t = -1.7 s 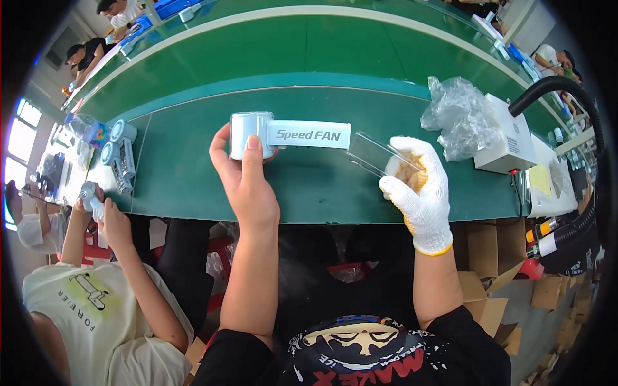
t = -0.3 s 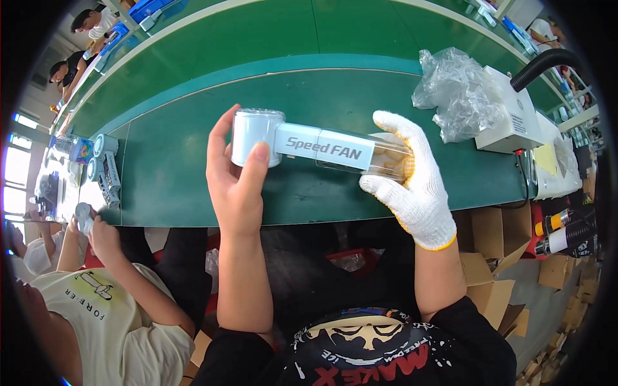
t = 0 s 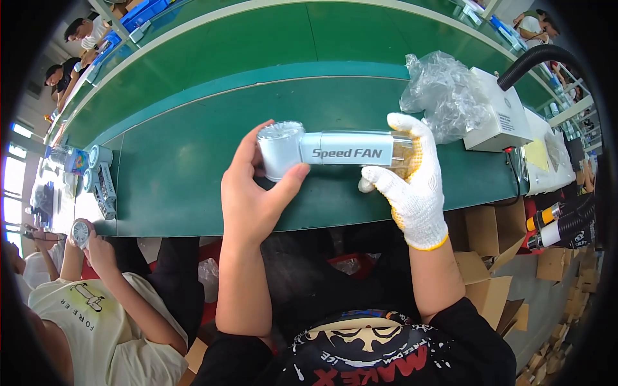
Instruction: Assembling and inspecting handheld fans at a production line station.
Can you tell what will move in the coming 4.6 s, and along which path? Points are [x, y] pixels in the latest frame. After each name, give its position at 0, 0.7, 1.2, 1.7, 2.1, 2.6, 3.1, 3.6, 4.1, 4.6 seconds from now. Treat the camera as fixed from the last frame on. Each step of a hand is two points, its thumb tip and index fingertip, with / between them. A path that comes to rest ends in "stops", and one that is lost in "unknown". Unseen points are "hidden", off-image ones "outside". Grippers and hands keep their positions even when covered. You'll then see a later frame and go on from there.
light blue handheld fan: [319, 150] [316, 147] [304, 148] [225, 148] [90, 230] stops
clear plastic handle sleeve: [365, 150] [341, 154] [327, 158] [237, 161] [95, 243] stops
left hand: [303, 165]/[271, 126] [308, 163]/[260, 116] [297, 154]/[262, 112] [249, 142]/[226, 118] [303, 151]/[297, 152] [350, 243]/[344, 241] [355, 229]/[351, 218] [352, 237]/[346, 225] [363, 240]/[353, 226] [354, 229]/[349, 219]
right hand: [366, 176]/[382, 121] [360, 183]/[365, 119] [353, 203]/[352, 139] [351, 210]/[337, 149] [349, 185]/[342, 162] [357, 241]/[365, 241] [359, 232]/[356, 228] [359, 235]/[356, 232] [365, 230]/[362, 231] [358, 236]/[354, 235]

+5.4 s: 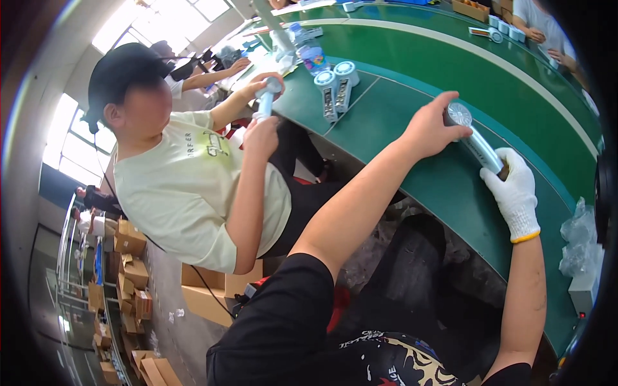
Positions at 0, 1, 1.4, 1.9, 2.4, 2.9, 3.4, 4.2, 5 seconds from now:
light blue handheld fan: [473, 138] [391, 349] [396, 371] [449, 341] [503, 103] [568, 140] stops
clear plastic handle sleeve: [485, 152] [404, 358] [406, 377] [449, 361] [500, 89] [562, 130] stops
light blue handheld fan: [267, 98] [267, 98] [267, 98] [267, 98] [267, 98] [267, 98] [267, 98] [267, 98] [418, 118]
clear plastic handle sleeve: hidden hidden hidden hidden hidden hidden [526, 239] [520, 352] [527, 364]
small clear plastic bag: hidden hidden hidden hidden hidden hidden [527, 244] [465, 275] hidden
left hand: [471, 134]/[454, 101] [377, 366]/[406, 338] [379, 381]/[407, 362] [457, 330]/[457, 311] [505, 85]/[481, 85] [576, 213]/[577, 206] [526, 253]/[529, 229] [439, 303]/[460, 292] [467, 118]/[458, 106]
right hand: [487, 175]/[496, 157] [403, 372]/[406, 355] outside/[406, 374] [454, 367]/[430, 348] [440, 305]/[441, 297] [437, 306]/[439, 300] [440, 308]/[445, 299] [516, 371]/[525, 339] [516, 375]/[534, 358]

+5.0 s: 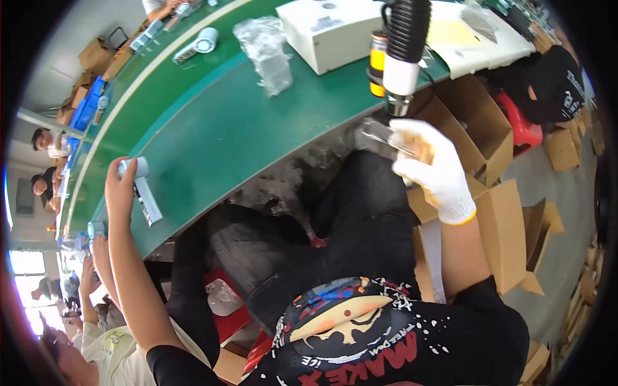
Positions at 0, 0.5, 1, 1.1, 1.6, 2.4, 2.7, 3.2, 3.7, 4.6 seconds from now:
light blue handheld fan: [144, 188] [257, 256] [264, 224] [259, 219] [275, 229] [293, 243] [293, 242] [297, 246] [306, 243] [327, 300]
clear plastic handle sleeve: [391, 141] [386, 127] [382, 155] [354, 199] [320, 227] [327, 219] [320, 219] [362, 217] [313, 226] [340, 292]
left hand: [134, 162]/[131, 161] [220, 242]/[219, 229] [217, 234]/[225, 212] [206, 236]/[213, 212] [222, 247]/[211, 216] [278, 251]/[236, 256] [279, 258]/[225, 254] [257, 272]/[260, 239] [249, 252]/[282, 245] [300, 302]/[309, 282]
right hand: [396, 162]/[391, 128] [409, 147]/[402, 125] [400, 174]/[374, 158] [390, 193]/[370, 172] [341, 224]/[332, 195] [354, 238]/[346, 167] [341, 239]/[351, 154] [397, 200]/[389, 161] [344, 235]/[332, 186] [358, 291]/[337, 272]

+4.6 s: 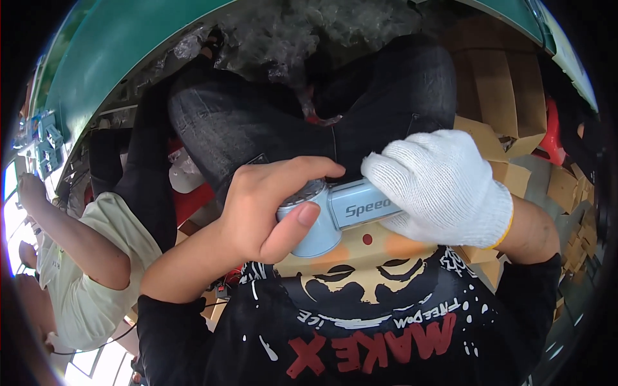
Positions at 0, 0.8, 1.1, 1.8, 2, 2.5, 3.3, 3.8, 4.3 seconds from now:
light blue handheld fan: [343, 207] [224, 169] hidden hidden hidden hidden hidden hidden hidden
clear plastic handle sleeve: [367, 202] [288, 170] hidden hidden hidden hidden hidden hidden hidden
clear plastic handle sleeve: hidden hidden hidden hidden hidden outside [429, 86] [514, 35] [509, 59]
small clear plastic bag: hidden hidden hidden hidden hidden outside [321, 81] hidden hidden
left hand: [317, 208]/[334, 175] [144, 98]/[225, 53] unknown
right hand: [392, 210]/[380, 173] [326, 177]/[278, 123] [313, 91]/[317, 97] [322, 84]/[328, 94] [320, 83]/[326, 92] [325, 83]/[324, 82] [387, 131]/[362, 70] [549, 69]/[506, 5] [528, 89]/[520, 39]

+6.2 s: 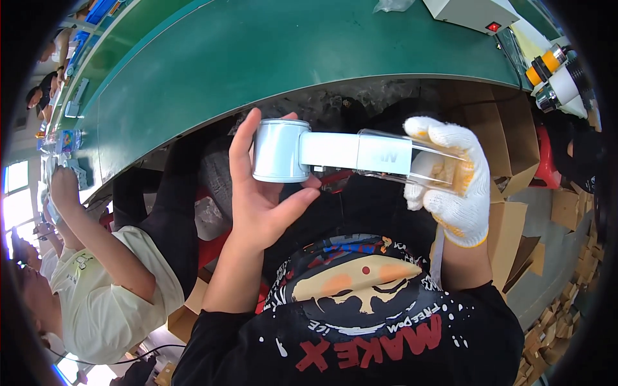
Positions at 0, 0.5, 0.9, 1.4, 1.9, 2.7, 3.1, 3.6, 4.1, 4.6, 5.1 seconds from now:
light blue handheld fan: [326, 152] [351, 171] [357, 181] [354, 176] [355, 194] [346, 228] [336, 222] [278, 222] outside outside outside
clear plastic handle sleeve: [413, 161] [442, 167] [427, 161] [387, 162] [379, 192] [364, 223] [346, 216] [289, 225] outside outside outside
left hand: [311, 188]/[251, 109] [317, 199]/[312, 148] [292, 164]/[320, 187] [308, 173]/[321, 180] [327, 196]/[324, 154] [340, 205]/[334, 209] [335, 200]/[328, 205] [284, 174]/[287, 192] outside outside outside
right hand: [428, 197]/[429, 132] [449, 196]/[460, 131] [447, 159]/[443, 120] [418, 151]/[403, 124] [387, 203]/[370, 173] [387, 222]/[372, 200] [371, 214]/[352, 190] [335, 219]/[315, 191] [320, 170]/[318, 162] [327, 165]/[329, 156] [323, 162]/[331, 167]

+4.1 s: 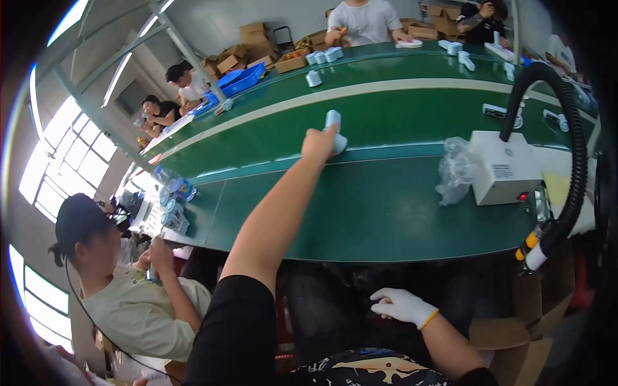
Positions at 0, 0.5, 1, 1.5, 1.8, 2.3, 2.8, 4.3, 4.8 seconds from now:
light blue handheld fan: [334, 133] [390, 110] stops
clear plastic handle sleeve: [333, 120] [378, 108] stops
clear plastic handle sleeve: hidden [447, 152] [411, 136] [360, 220] [401, 243] [447, 294] [486, 287] [478, 300] [395, 322]
small clear plastic bag: hidden [447, 152] [411, 139] [364, 223] [398, 245] [393, 294] [382, 304] [383, 304] hidden
left hand: [335, 124]/[325, 139] [412, 113]/[414, 120] [401, 123]/[401, 127] [366, 232]/[359, 216] [388, 255]/[391, 235] [391, 302]/[392, 282] [383, 302]/[385, 282] [388, 299]/[389, 289] [411, 304]/[412, 294]
right hand: [374, 309]/[375, 302] [381, 306]/[384, 299] [378, 303]/[383, 308] [378, 299]/[382, 303] [405, 287]/[415, 268] [466, 303]/[440, 280] [508, 294]/[484, 262] [478, 297]/[458, 297] [404, 332]/[399, 325]

